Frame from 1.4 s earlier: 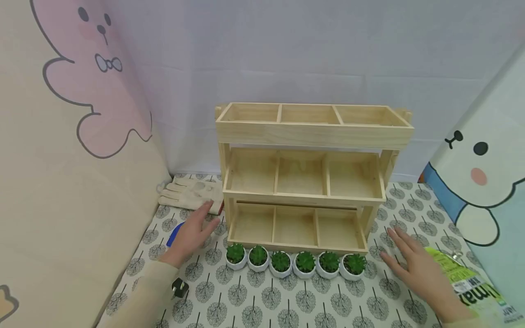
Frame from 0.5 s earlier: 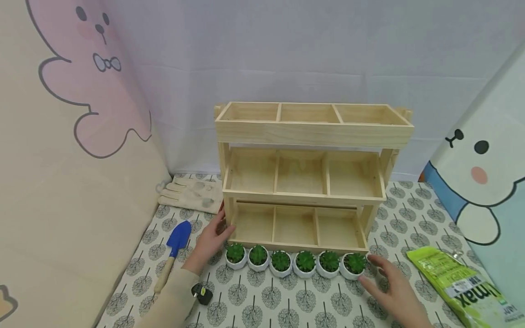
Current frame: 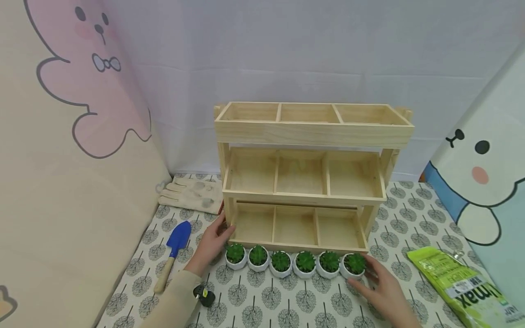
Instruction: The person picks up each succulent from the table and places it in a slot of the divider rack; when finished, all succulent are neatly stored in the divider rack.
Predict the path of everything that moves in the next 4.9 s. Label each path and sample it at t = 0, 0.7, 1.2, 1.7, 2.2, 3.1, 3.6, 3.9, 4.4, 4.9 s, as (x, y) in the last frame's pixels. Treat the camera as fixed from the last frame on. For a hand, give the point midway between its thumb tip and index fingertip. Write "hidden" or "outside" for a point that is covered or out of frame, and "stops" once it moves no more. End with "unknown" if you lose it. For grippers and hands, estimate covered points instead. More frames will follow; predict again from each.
succulent in white pot: (353, 266) (353, 266) (353, 266) (354, 266) (359, 258) (348, 231) (342, 227) (338, 226) stops
right hand: (351, 265) (350, 264) (351, 265) (353, 265) (358, 258) (346, 231) (340, 226) (337, 227) stops

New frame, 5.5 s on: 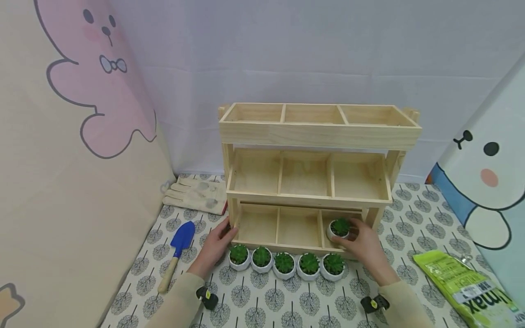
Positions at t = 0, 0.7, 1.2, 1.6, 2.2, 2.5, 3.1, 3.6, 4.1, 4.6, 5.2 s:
succulent in white pot: (333, 267) (333, 267) (333, 267) (333, 267) (333, 267) (333, 266) (334, 268) (338, 264) (340, 255) (329, 239) (318, 229)
right hand: (338, 228) (351, 245) (340, 262) (330, 265) (329, 265) (329, 266) (330, 266) (335, 263) (338, 255) (328, 241) (318, 228)

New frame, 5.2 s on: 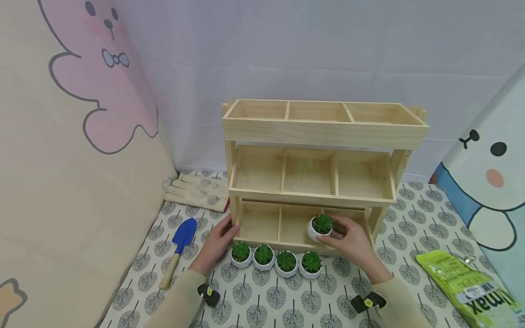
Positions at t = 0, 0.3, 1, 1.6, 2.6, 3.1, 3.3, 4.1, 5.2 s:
succulent in white pot: (321, 228) (315, 225) (301, 223) (297, 224) stops
right hand: (320, 226) (315, 224) (299, 223) (295, 222) (296, 225) (298, 225) (300, 224) (310, 233) (316, 260)

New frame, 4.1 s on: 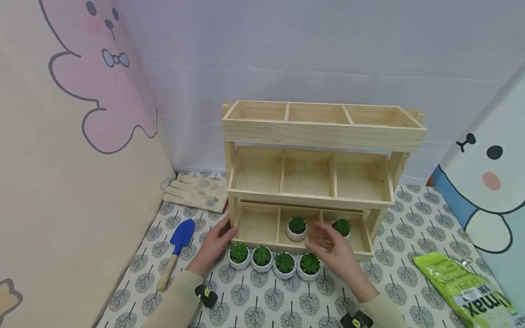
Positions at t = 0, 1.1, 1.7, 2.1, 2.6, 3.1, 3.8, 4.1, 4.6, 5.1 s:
succulent in white pot: (309, 266) (309, 266) (309, 266) (309, 265) (309, 266) (309, 265) (310, 265) (311, 264) (312, 260) (308, 248)
right hand: (308, 234) (314, 261) (307, 265) (305, 264) (305, 264) (305, 264) (305, 264) (306, 262) (308, 258) (304, 248)

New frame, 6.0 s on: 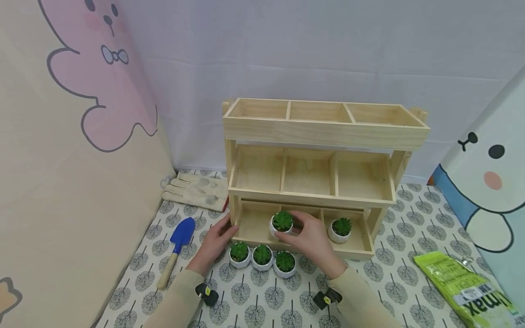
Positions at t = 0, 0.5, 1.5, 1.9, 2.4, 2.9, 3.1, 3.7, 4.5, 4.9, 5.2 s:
succulent in white pot: (281, 224) (269, 223) (255, 223) stops
right hand: (278, 225) (265, 223) (249, 220) (249, 220) (249, 222) (249, 221) (251, 220) (260, 225) (273, 243) (283, 255) (285, 261)

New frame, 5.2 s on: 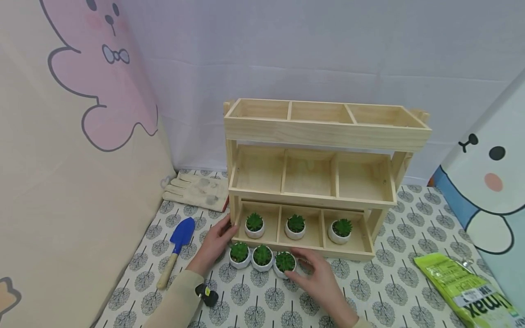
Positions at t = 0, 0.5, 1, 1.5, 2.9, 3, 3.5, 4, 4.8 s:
succulent in white pot: (285, 264) (285, 264) (285, 264) (285, 264) (290, 261) (291, 260) (288, 243) (283, 225) (278, 190)
right hand: (285, 262) (282, 263) (281, 263) (280, 262) (286, 260) (287, 259) (286, 242) (278, 225) (274, 192)

